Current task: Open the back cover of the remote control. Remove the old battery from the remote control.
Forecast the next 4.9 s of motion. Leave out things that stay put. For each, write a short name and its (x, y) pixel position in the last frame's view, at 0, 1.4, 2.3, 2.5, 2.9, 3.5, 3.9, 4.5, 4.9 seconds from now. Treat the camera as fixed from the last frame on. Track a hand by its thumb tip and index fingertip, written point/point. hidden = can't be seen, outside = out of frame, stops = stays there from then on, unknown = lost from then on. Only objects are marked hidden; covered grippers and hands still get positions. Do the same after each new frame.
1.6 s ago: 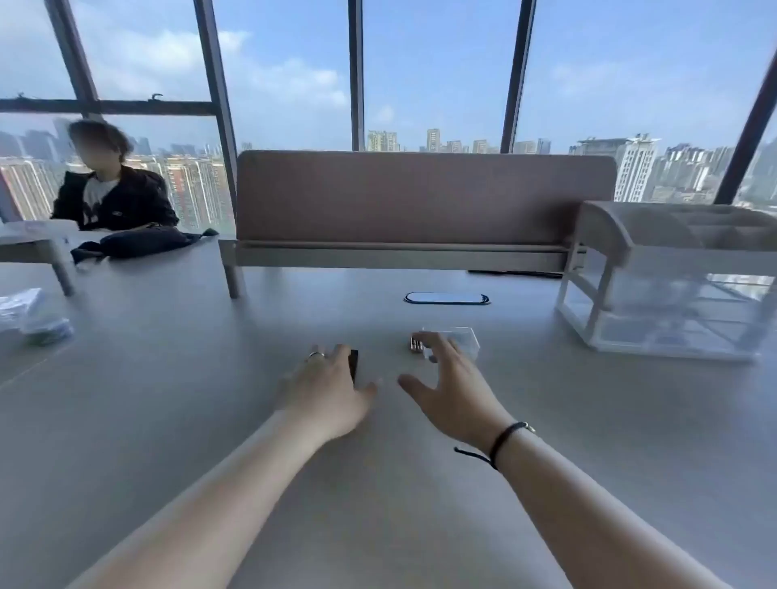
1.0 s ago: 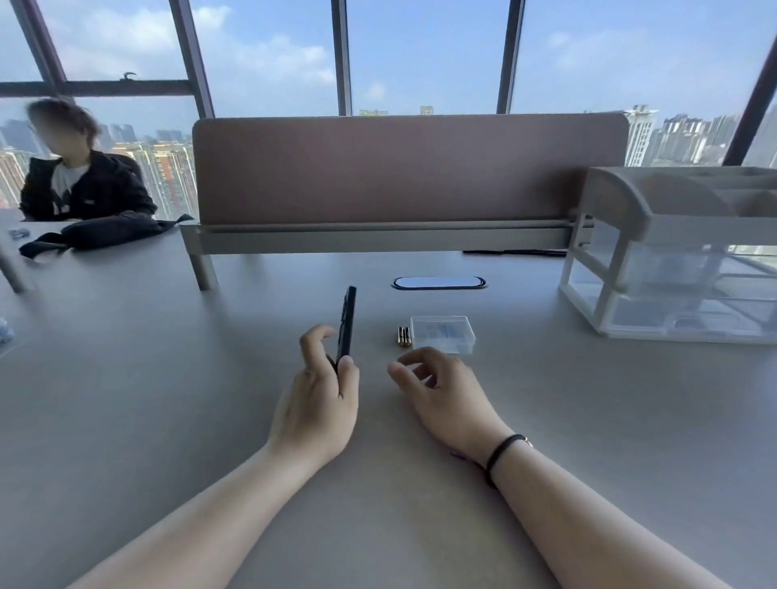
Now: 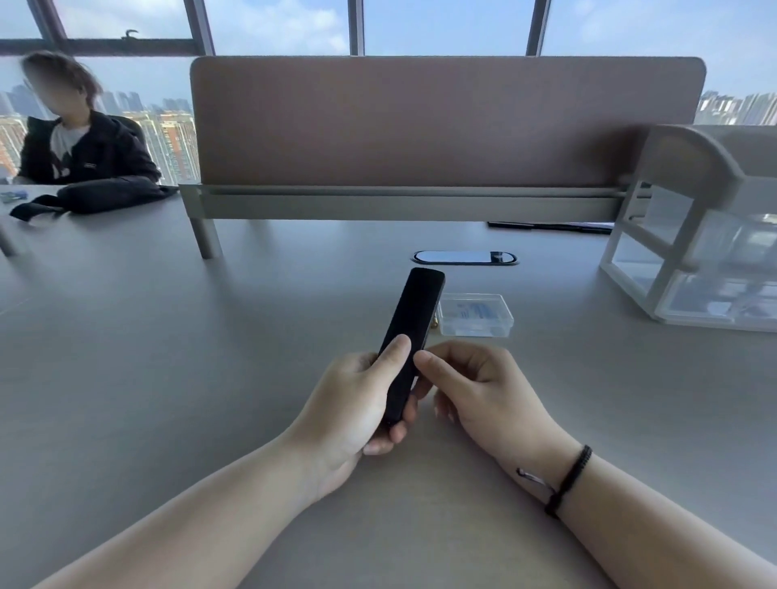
black remote control: (408, 340) (409, 335) (380, 300) (364, 303) (368, 309) (313, 296) (343, 296) (384, 319) (391, 326)
black battery cover: (393, 396) (409, 394) (399, 357) (392, 353) (393, 359) (381, 372) (310, 383) stops
purple and silver battery: hidden hidden hidden hidden hidden (346, 341) (352, 345) (389, 366) (394, 370)
purple and silver battery: hidden hidden hidden hidden hidden (337, 346) (337, 346) (376, 366) (382, 371)
left hand: (408, 339)/(419, 390) (412, 346)/(427, 376) (394, 328)/(413, 316) (384, 325)/(400, 313) (386, 328)/(406, 320) (323, 309)/(338, 311) (330, 292)/(375, 298) (373, 318)/(419, 321) (384, 322)/(419, 340)
right hand: (417, 351)/(408, 376) (427, 338)/(416, 383) (408, 358)/(410, 345) (406, 361)/(420, 342) (405, 371)/(421, 381) (404, 374)/(414, 378) (368, 386)/(370, 401) (395, 391)/(399, 369) (396, 396)/(399, 355)

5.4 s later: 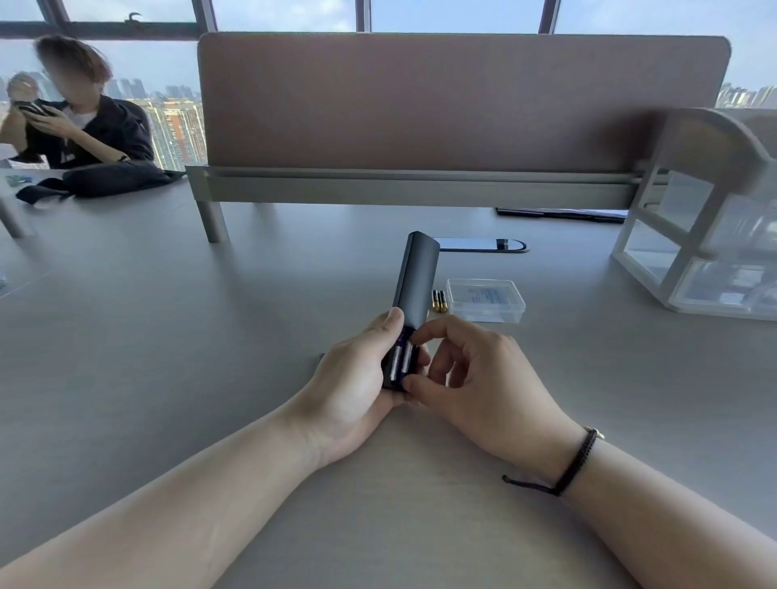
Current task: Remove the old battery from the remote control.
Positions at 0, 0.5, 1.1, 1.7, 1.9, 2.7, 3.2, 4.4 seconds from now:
black remote control: (410, 310) (411, 321) (402, 317) (394, 325) (396, 328) (394, 325) (393, 320) (394, 308)
left hand: (399, 311)/(432, 330) (400, 312)/(423, 334) (394, 309)/(415, 329) (388, 309)/(423, 324) (387, 311)/(422, 328) (388, 311)/(426, 328) (387, 309)/(421, 319) (391, 308)/(418, 308)
right hand: (407, 382)/(410, 349) (403, 388)/(411, 365) (392, 419)/(401, 400) (405, 387)/(400, 377) (404, 388)/(399, 379) (416, 384)/(415, 391) (415, 389)/(401, 387) (420, 383)/(423, 369)

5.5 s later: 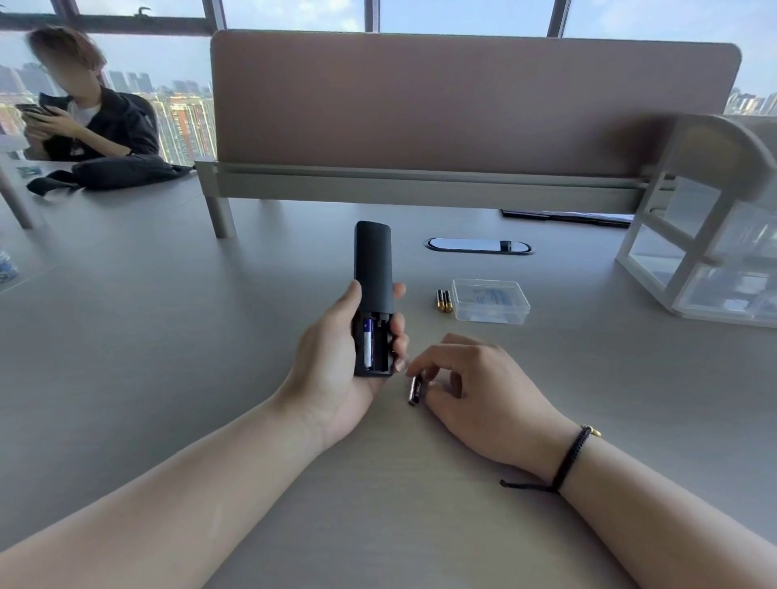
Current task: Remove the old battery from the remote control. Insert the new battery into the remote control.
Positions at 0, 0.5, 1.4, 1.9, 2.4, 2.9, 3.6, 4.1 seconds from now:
black remote control: (374, 299) (402, 309) (405, 310) (411, 315) (400, 303) (372, 307) (377, 317) (368, 314)
purple and silver battery: (415, 390) (395, 390) stops
purple and silver battery: (368, 344) (387, 357) (388, 363) (393, 364) (422, 335) (434, 370) (411, 380) (395, 384)
left hand: (364, 282)/(411, 289) (392, 292)/(440, 308) (397, 298)/(445, 312) (399, 306)/(437, 328) (388, 291)/(430, 301) (359, 281)/(403, 299) (366, 284)/(410, 306) (350, 279)/(407, 298)
right hand: (431, 386)/(404, 377) (400, 375)/(399, 340) (398, 379)/(395, 341) (390, 380)/(404, 352) (419, 342)/(435, 330) (424, 372)/(425, 364) (425, 372)/(409, 363) (435, 337)/(422, 315)

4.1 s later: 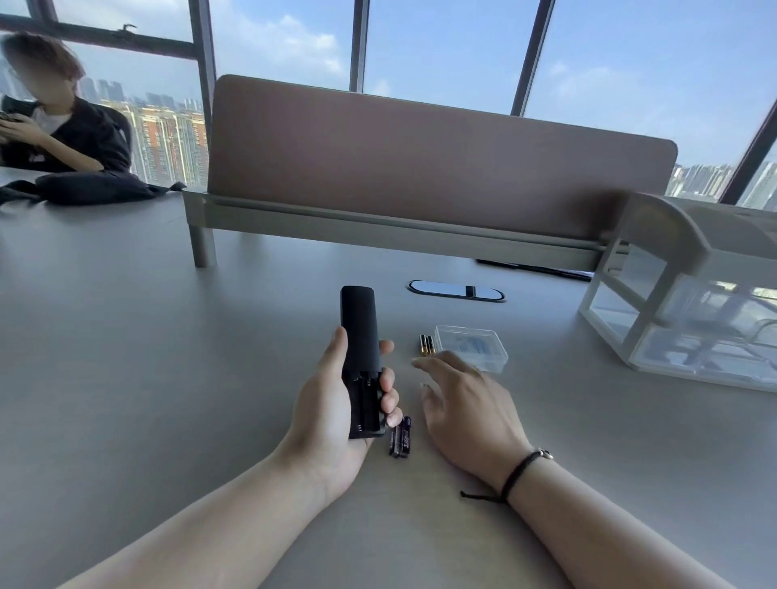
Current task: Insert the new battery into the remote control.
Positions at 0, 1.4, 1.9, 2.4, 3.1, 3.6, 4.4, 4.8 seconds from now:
black remote control: (362, 362) (364, 362) (367, 362) (371, 359) (359, 356) (374, 357) (386, 362) (384, 366)
black and gold battery: (422, 345) (437, 401) (416, 402) (401, 389) (410, 399) (406, 384) (389, 402) (383, 409)
left hand: (347, 328)/(399, 347) (346, 326)/(403, 349) (356, 334)/(404, 352) (360, 331)/(407, 348) (352, 326)/(399, 339) (366, 327)/(413, 344) (374, 330)/(427, 345) (376, 334)/(424, 353)
right hand: (422, 385)/(409, 362) (442, 405)/(425, 390) (427, 382)/(417, 379) (423, 386)/(433, 393) (412, 422)/(419, 410) (403, 398)/(408, 380) (384, 430)/(383, 383) (379, 445)/(378, 389)

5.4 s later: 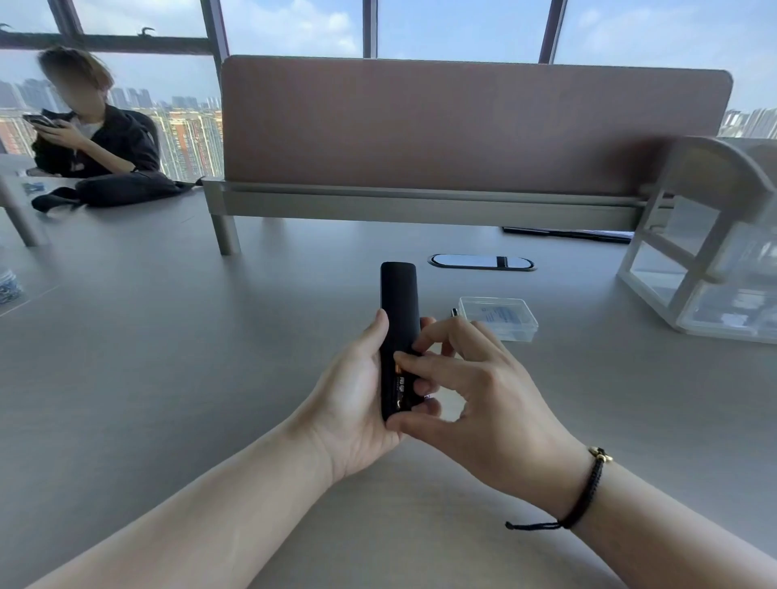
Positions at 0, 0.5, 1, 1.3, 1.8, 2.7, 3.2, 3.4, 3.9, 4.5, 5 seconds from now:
black remote control: (401, 340) (392, 332) (386, 331) (378, 328) (380, 329) (376, 327) (386, 332) (389, 333) (390, 326) stops
black and gold battery: (399, 383) (389, 369) (384, 366) (380, 368) (382, 368) (378, 367) (385, 372) (388, 371) (396, 368) stops
black and gold battery: (455, 312) (455, 312) (455, 312) (455, 312) (455, 312) (461, 366) (465, 397) (464, 393) (480, 359) (476, 371) (472, 360)
left hand: (392, 307)/(441, 326) (381, 301)/(438, 319) (386, 298)/(429, 318) (391, 307)/(414, 320) (380, 298)/(416, 320) (369, 294)/(412, 315) (381, 304)/(422, 323) (375, 303)/(425, 324) (376, 296)/(428, 315) (379, 297)/(433, 321) (389, 304)/(429, 316)
right hand: (392, 418)/(392, 361) (382, 417)/(383, 386) (394, 411)/(385, 377) (451, 347)/(443, 337) (436, 347)/(445, 337) (439, 339)/(422, 339) (447, 381)/(456, 373) (446, 383)/(455, 362) (475, 348)/(474, 343) (467, 354)/(468, 338) (463, 341)/(448, 336)

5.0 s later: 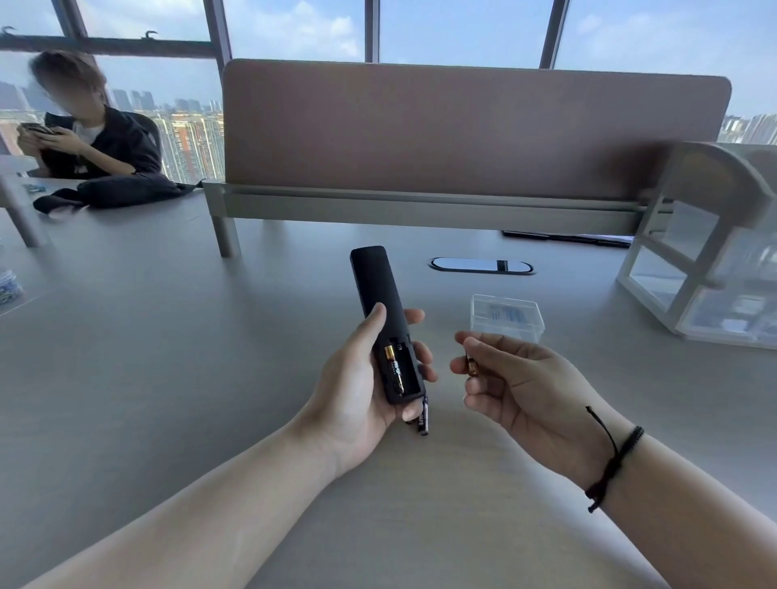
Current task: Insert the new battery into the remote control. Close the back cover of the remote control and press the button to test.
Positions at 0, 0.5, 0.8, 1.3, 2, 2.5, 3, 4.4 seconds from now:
black remote control: (386, 324) (390, 322) (392, 319) (390, 320) (401, 316) (339, 289) (309, 288) (403, 316)
black battery cover: hidden hidden hidden hidden (329, 381) (329, 381) (339, 393) (408, 366)
black and gold battery: (395, 367) (403, 368) (412, 371) (411, 372) (412, 374) (353, 337) (322, 329) hidden
black and gold battery: (471, 364) (435, 361) (432, 366) (421, 370) (424, 370) (358, 333) (327, 323) hidden
left hand: (388, 307)/(428, 320) (396, 308)/(437, 313) (425, 330)/(438, 314) (420, 333)/(428, 343) (424, 328)/(438, 345) (353, 292)/(372, 305) (312, 286)/(341, 290) (431, 349)/(437, 343)
right hand: (462, 345)/(447, 340) (429, 379)/(441, 360) (426, 384)/(452, 374) (425, 391)/(444, 384) (425, 388)/(445, 361) (428, 369)/(453, 343) (321, 433)/(335, 394) (399, 398)/(411, 320)

